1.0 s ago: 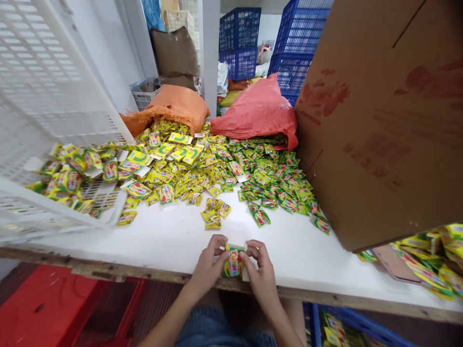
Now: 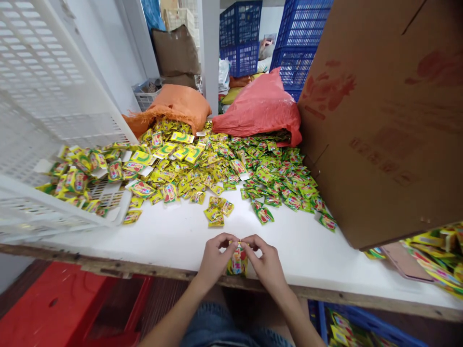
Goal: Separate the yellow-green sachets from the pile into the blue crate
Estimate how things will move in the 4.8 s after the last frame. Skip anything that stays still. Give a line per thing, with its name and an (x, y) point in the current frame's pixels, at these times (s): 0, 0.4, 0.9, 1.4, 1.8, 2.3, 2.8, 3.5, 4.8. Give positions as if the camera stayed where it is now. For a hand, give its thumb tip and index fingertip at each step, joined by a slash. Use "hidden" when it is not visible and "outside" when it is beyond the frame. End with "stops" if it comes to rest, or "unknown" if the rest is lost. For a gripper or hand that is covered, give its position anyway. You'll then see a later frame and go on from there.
yellow-green printed packet: hidden hidden hidden hidden (196, 229) (221, 238) (204, 249) (209, 251) (235, 255)
yellow-green packet with white flap: (169, 192) (169, 192) (164, 193) (209, 209) stops
small green sachet: (265, 215) (265, 215) (265, 215) (265, 215) (265, 215) (265, 215) (265, 215) (265, 217) (238, 240)
left hand: (237, 242)/(240, 242) (238, 246)/(242, 244) (168, 194)/(162, 185) (186, 202)/(176, 192) (192, 232)/(199, 218) (211, 218)/(212, 207) (209, 232)/(210, 234) (215, 234)/(214, 229) (252, 253)/(244, 240)

